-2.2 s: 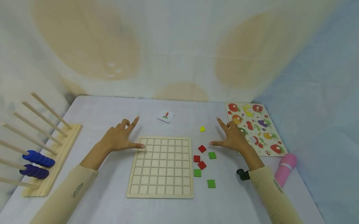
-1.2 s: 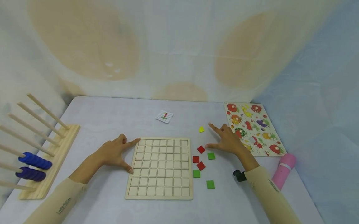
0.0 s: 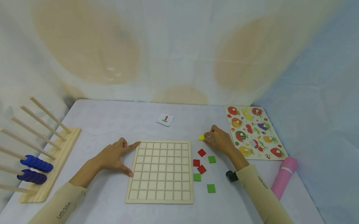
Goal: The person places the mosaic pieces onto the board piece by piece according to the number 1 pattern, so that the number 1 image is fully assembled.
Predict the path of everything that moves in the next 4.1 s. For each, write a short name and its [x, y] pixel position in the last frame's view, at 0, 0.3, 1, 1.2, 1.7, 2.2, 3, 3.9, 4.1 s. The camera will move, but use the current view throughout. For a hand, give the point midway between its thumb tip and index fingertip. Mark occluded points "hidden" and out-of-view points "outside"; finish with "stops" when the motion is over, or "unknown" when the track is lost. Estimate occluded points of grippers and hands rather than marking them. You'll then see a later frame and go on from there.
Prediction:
yellow mosaic tile: [202, 138] [203, 139] [186, 145] [180, 148] [171, 150] [161, 152] [156, 152] stops
right hand: [205, 138] [205, 139] [189, 146] [183, 149] [174, 151] [164, 153] stops

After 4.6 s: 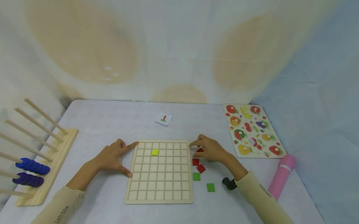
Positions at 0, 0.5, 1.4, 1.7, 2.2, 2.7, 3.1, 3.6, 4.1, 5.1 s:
red square mosaic tile: [200, 151] [201, 152] [203, 153] [204, 154] [202, 152] [192, 151] [183, 152] [171, 152] [162, 152] [162, 152]
right hand: [191, 152] [201, 153] [203, 155] [203, 156] [201, 154] [191, 153] [183, 154] [171, 154] [163, 153] [183, 153]

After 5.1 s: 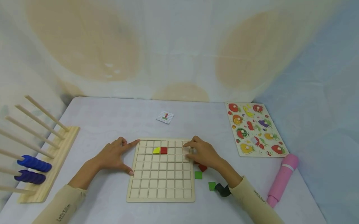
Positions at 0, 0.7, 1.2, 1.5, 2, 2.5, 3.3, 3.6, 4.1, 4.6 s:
red square mosaic tile: [203, 167] [203, 167] [203, 167] [203, 169] [203, 169] [195, 167] [181, 163] [176, 162] [166, 158] [163, 158]
right hand: [185, 152] [199, 160] [203, 169] [204, 170] [204, 171] [197, 169] [182, 165] [177, 164] [168, 159] [165, 159]

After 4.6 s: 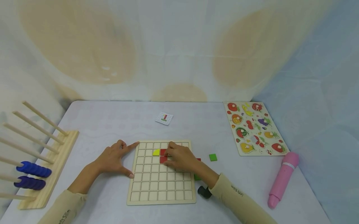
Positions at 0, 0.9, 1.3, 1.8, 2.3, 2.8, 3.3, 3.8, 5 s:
red square mosaic tile: [199, 160] [199, 160] [199, 160] [198, 161] [198, 162] [194, 162] [185, 163] [174, 166] [163, 167]
right hand: [165, 160] [192, 161] [199, 161] [199, 163] [199, 164] [195, 164] [186, 165] [175, 168] [165, 169]

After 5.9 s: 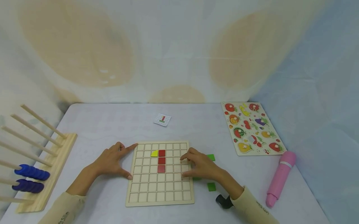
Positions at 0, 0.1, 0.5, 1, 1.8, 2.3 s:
green square mosaic tile: [211, 157] [211, 157] [211, 157] [211, 157] [213, 161] [204, 163]
right hand: [181, 169] [185, 169] [195, 168] [204, 165] [211, 163] [202, 165]

